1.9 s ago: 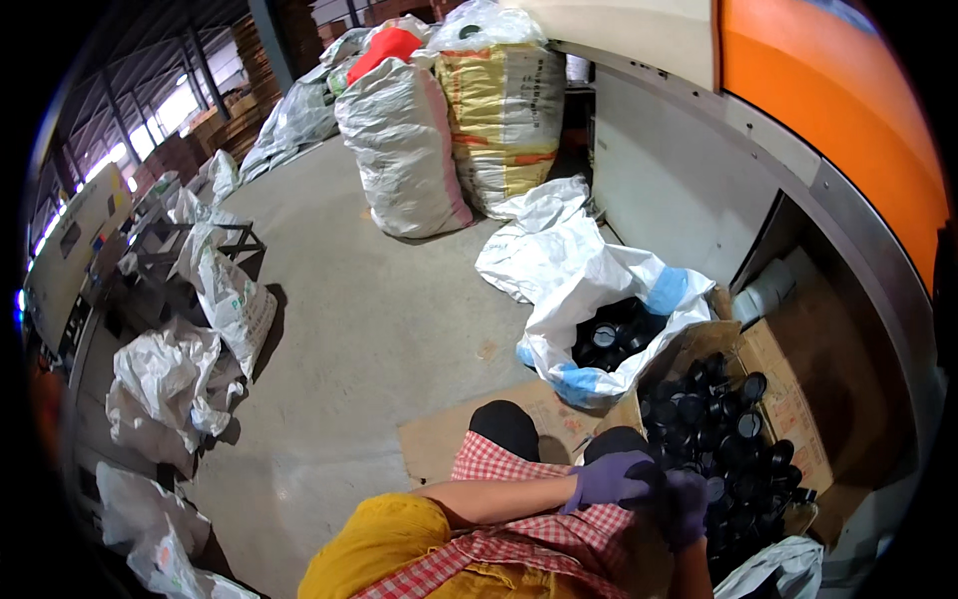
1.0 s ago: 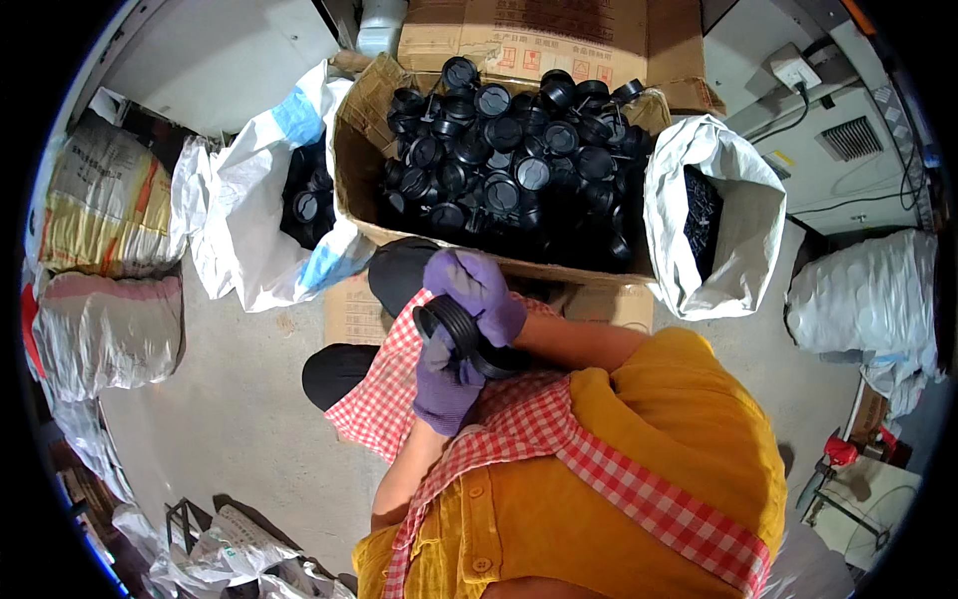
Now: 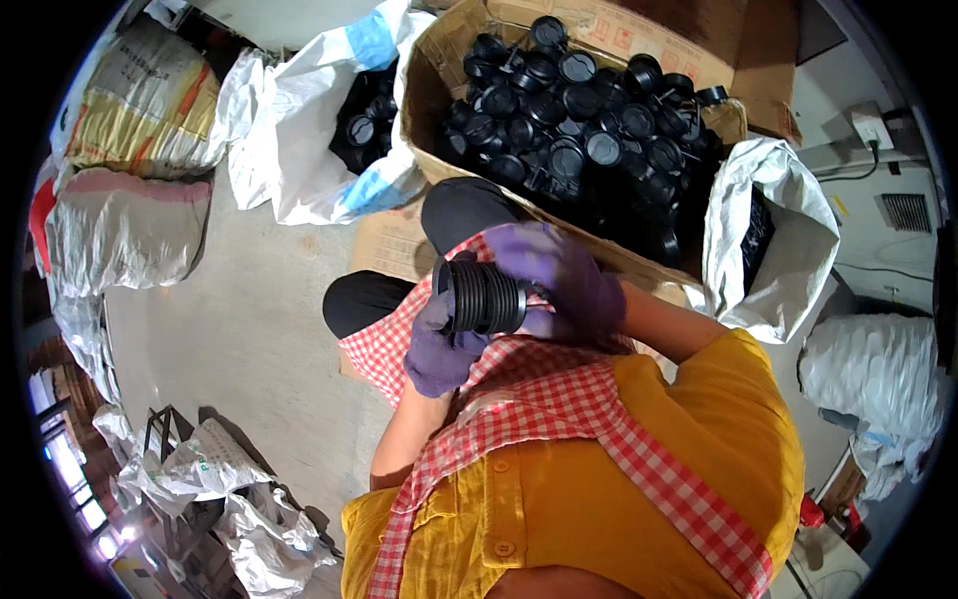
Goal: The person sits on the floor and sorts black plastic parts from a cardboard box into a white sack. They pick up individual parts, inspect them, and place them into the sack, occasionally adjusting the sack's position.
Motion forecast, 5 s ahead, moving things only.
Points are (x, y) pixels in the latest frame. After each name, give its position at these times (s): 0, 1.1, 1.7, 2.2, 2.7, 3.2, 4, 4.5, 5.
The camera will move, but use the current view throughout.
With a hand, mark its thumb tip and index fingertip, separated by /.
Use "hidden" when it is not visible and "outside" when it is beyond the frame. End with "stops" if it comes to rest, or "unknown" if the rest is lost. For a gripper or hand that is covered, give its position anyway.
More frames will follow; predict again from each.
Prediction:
black plastic cap: (461, 295) (307, 121) hidden hidden hidden hidden hidden hidden hidden
black plastic cap: (501, 298) (351, 144) hidden hidden hidden hidden hidden hidden hidden
black plastic cap: hidden hidden (539, 140) (477, 340) (522, 253) hidden hidden hidden hidden
black plastic cap: hidden hidden hidden hidden hidden (660, 161) (483, 264) (417, 281) (429, 219)
black plastic cap: hidden hidden hidden hidden hidden hidden hidden (571, 274) (448, 211)
bunch of black plastic sprues: hidden hidden hidden hidden hidden hidden (545, 264) (599, 204) hidden
left hand: (499, 317)/(495, 280) (376, 164)/(327, 122) (464, 193)/(447, 154) (467, 349)/(486, 333) (520, 256)/(517, 221) (429, 191)/(396, 147) (477, 263)/(480, 221) (421, 284)/(428, 262) (439, 202)/(437, 153)
right hand: (511, 306)/(501, 267) (596, 132)/(591, 139) (559, 168)/(562, 162) (579, 341)/(574, 339) (524, 188)/(512, 175) (646, 174)/(643, 171) (538, 280)/(528, 261) (564, 225)/(558, 232) (643, 183)/(644, 183)

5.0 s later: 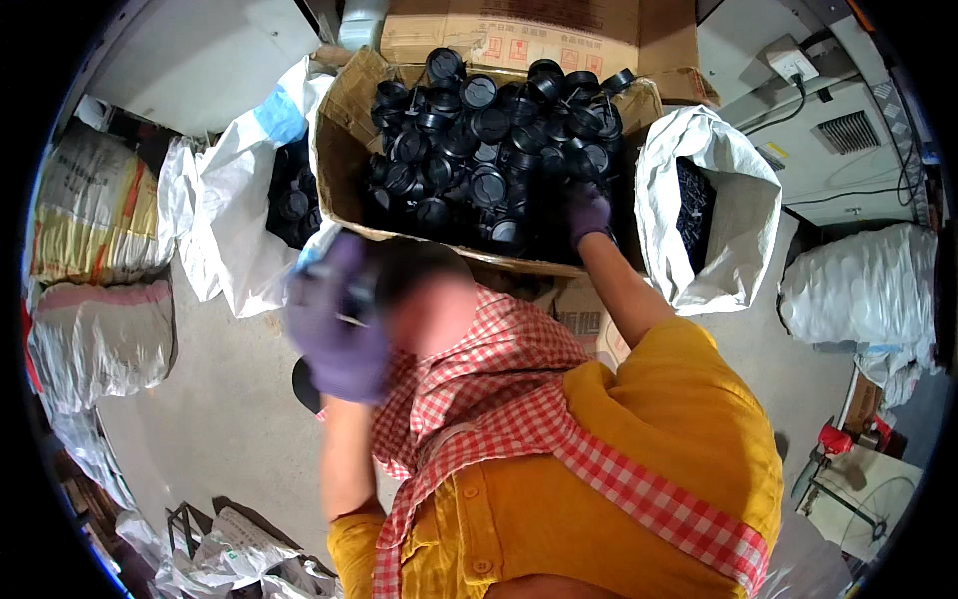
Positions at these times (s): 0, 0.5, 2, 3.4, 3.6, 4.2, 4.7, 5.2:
black plastic cap: hidden hidden hidden hidden hidden hidden (414, 270) (474, 384)
black plastic cap: hidden hidden hidden hidden hidden hidden (465, 232) (526, 356)
bunch of black plastic sprues: hidden hidden hidden (479, 224) hidden hidden hidden (502, 336)
left hand: (360, 277)/(343, 234) (420, 260)/(410, 224) (306, 260)/(255, 220) (448, 327)/(440, 283) (431, 307)/(435, 254) (407, 255)/(387, 218) (405, 272)/(416, 235) (438, 398)/(463, 380)
right hand: (573, 188)/(575, 187) (573, 189)/(574, 185) (522, 224)/(507, 213) (434, 261)/(430, 255) (487, 186)/(483, 180) (540, 101)/(550, 95) (483, 248)/(469, 217) (523, 366)/(523, 357)

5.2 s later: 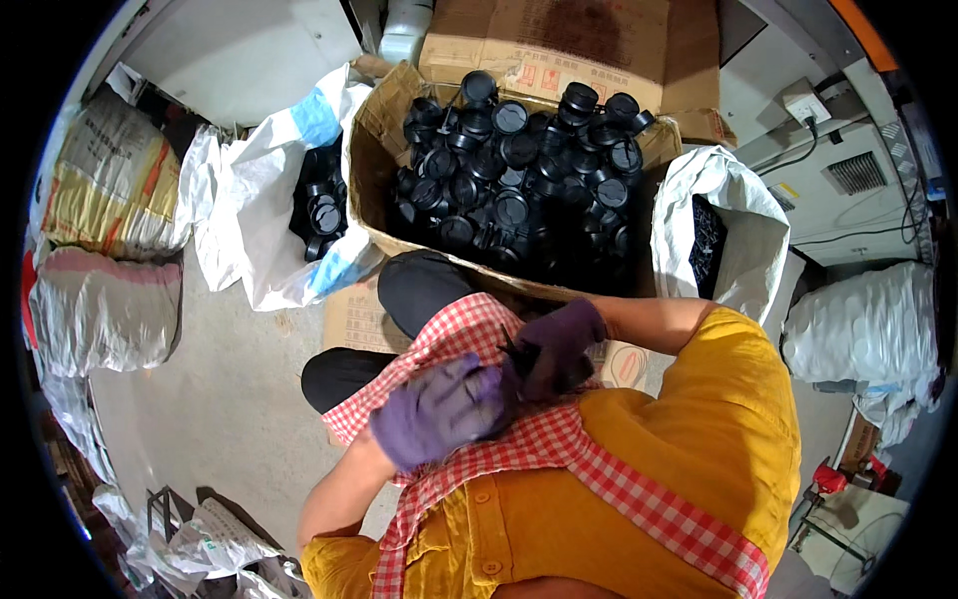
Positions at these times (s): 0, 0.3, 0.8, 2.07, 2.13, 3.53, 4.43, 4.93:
black plastic cap: (489, 395) (395, 355) (459, 296) hidden hidden hidden hidden hidden
black plastic cap: (539, 374) (521, 327) (476, 287) hidden hidden hidden hidden hidden
black plastic cap: hidden hidden hidden (434, 293) (439, 298) (283, 177) hidden hidden
black plastic cap: hidden hidden hidden hidden hidden (595, 159) (446, 285) (259, 442)
bunch of black plastic sprues: (516, 353) (538, 249) hidden (494, 294) (497, 288) hidden (504, 274) (510, 260)
left hand: (452, 408)/(480, 391) (397, 361)/(402, 316) (442, 305)/(452, 250) (433, 295)/(431, 264) (436, 301)/(429, 269) (324, 230)/(282, 180) (447, 281)/(450, 254) (294, 437)/(263, 405)
right hand: (535, 383)/(535, 375) (521, 287)/(525, 305) (534, 198)/(533, 190) (488, 312)/(465, 284) (483, 318)/(470, 294) (584, 175)/(589, 167) (488, 293)/(486, 271) (557, 349)/(546, 335)

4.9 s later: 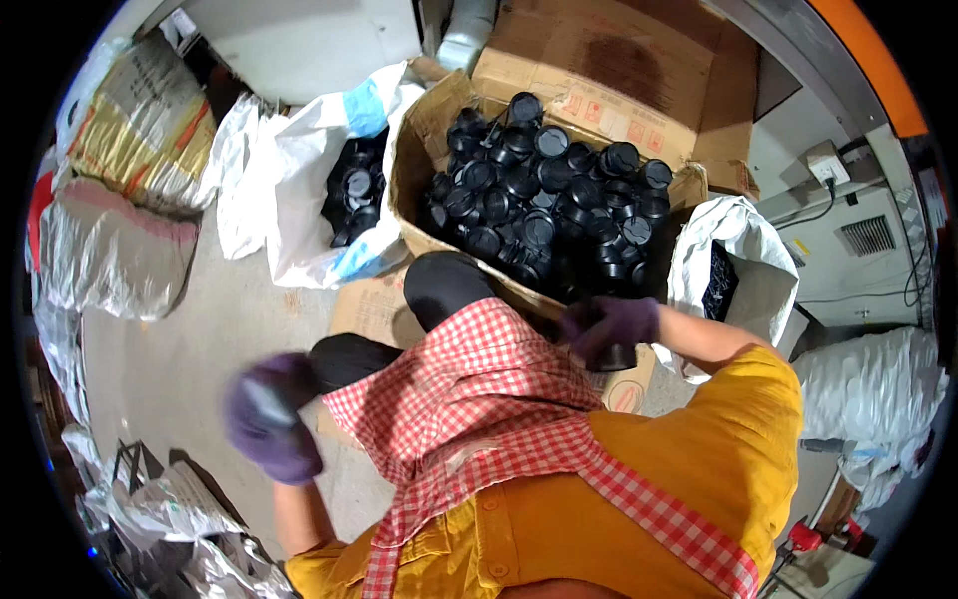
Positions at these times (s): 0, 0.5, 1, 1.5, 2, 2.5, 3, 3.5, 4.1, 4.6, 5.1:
black plastic cap: (269, 404) (506, 322) (330, 186) hidden hidden hidden hidden hidden hidden hidden hidden
black plastic cap: (611, 353) (540, 342) (342, 187) hidden hidden hidden hidden hidden hidden hidden hidden
black plastic cap: hidden hidden hidden hidden hidden (549, 256) (498, 317) (468, 332) (377, 209) hidden hidden
black plastic cap: hidden hidden hidden hidden hidden hidden hidden (533, 338) (391, 213) hidden hidden
bunch of black plastic sprues: (537, 274) (544, 261) (718, 259) hidden hidden hidden hidden hidden hidden hidden hidden
left hand: (307, 406)/(281, 369) (521, 341)/(530, 303) (342, 204)/(314, 166) (454, 258)/(444, 234) (449, 258)/(441, 237) (444, 257)/(436, 241) (494, 320)/(496, 302) (479, 330)/(487, 285) (379, 229)/(363, 179) (485, 287)/(480, 254) (493, 316)/(492, 288)
right hand: (570, 363)/(561, 350) (526, 263)/(531, 256) (709, 266)/(731, 266) (594, 166)/(597, 147) (512, 171)/(521, 154) (552, 268)/(553, 245) (532, 316)/(527, 302) (546, 269)/(546, 304) (580, 193)/(585, 172) (599, 237)/(595, 231) (580, 277)/(574, 266)

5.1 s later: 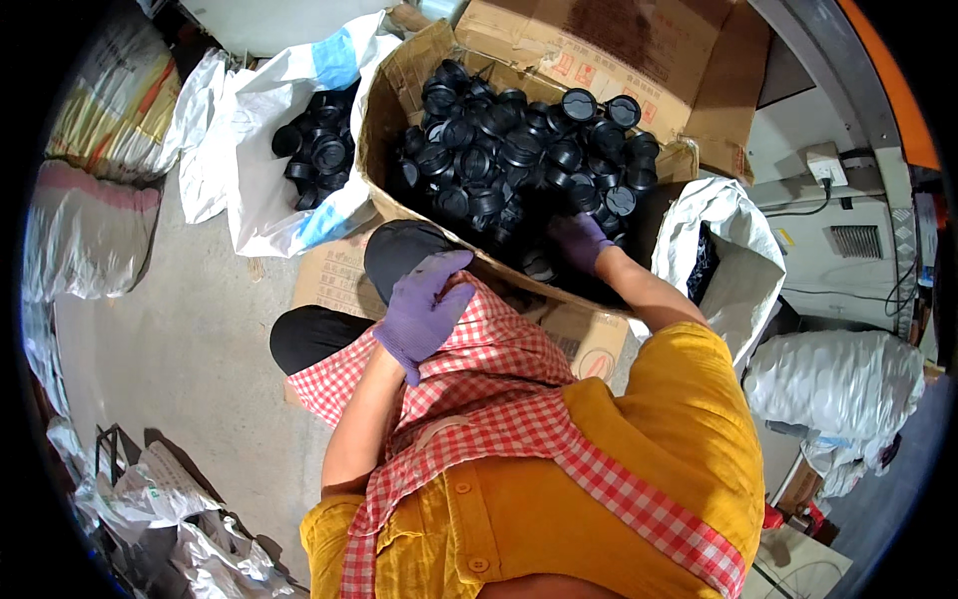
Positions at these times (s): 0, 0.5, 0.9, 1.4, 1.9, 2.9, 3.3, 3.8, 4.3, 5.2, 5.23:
black plastic cap: hidden (477, 303) (313, 305) (479, 255) hidden hidden hidden hidden hidden hidden hidden
black plastic cap: hidden hidden (562, 342) (497, 274) hidden hidden hidden hidden hidden hidden hidden
black plastic cap: (578, 105) (578, 105) (578, 105) (578, 105) (578, 105) (429, 298) (454, 332) (249, 378) (481, 269) hidden hidden
black plastic cap: (623, 111) (623, 111) (623, 111) (623, 111) (623, 111) (511, 287) (517, 349) (605, 320) (507, 287) hidden hidden
left hand: (468, 290)/(468, 259) (475, 312)/(484, 276) (365, 332)/(378, 295) (477, 281)/(498, 235) (412, 235)/(396, 180) (428, 294)/(452, 264) (427, 352)/(458, 312) (283, 384)/(275, 349) (487, 282)/(482, 239) (405, 253)/(387, 216) (412, 254)/(397, 215)
right hand: (559, 244)/(552, 232) (518, 309)/(508, 291) (525, 342)/(510, 335) (527, 203)/(519, 185) (607, 148)/(600, 126) (494, 299)/(476, 257) (505, 350)/(498, 340) (558, 318)/(555, 328) (501, 201)/(488, 193) (555, 151)/(561, 132) (549, 160)/(554, 139)

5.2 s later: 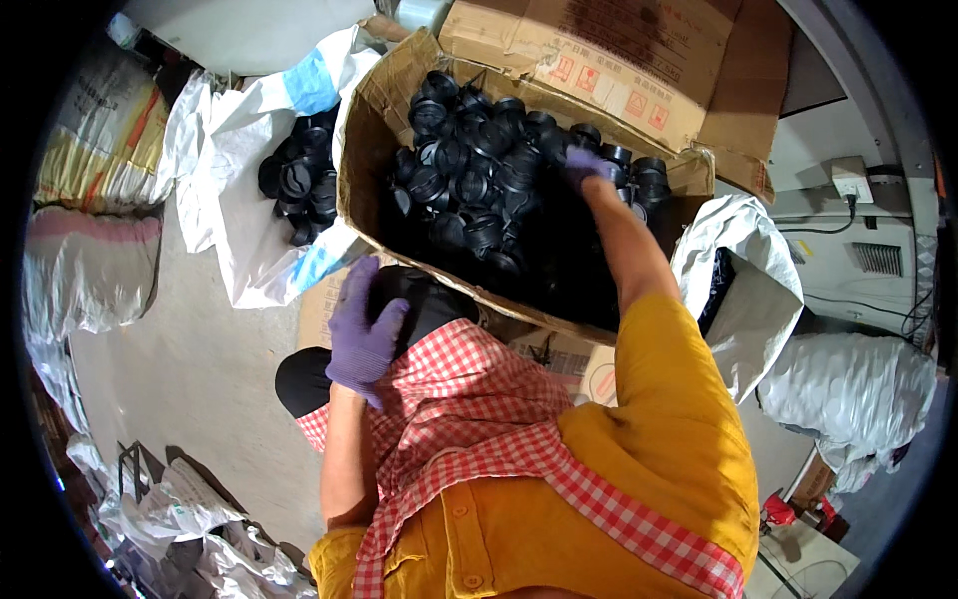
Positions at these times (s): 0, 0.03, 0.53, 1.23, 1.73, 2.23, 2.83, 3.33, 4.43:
black plastic cap: (565, 155) (565, 155) (463, 318) (465, 373) (323, 271) hidden hidden hidden hidden
black plastic cap: hidden hidden hidden hidden hidden hidden (459, 404) (476, 405) (556, 473)
left hand: (396, 306)/(374, 266) (403, 308)/(384, 266) (471, 322)/(479, 302) (445, 374)/(438, 345) (334, 285)/(292, 237) (404, 302)/(390, 258) (466, 392)/(487, 336) (463, 422)/(467, 385) (523, 473)/(559, 446)
right hand: (558, 163)/(564, 140) (552, 172)/(557, 149) (512, 341)/(504, 327) (473, 322)/(461, 313) (595, 200)/(598, 190) (623, 196)/(626, 196) (499, 378)/(472, 351) (498, 419)/(497, 405) (539, 259)/(543, 260)

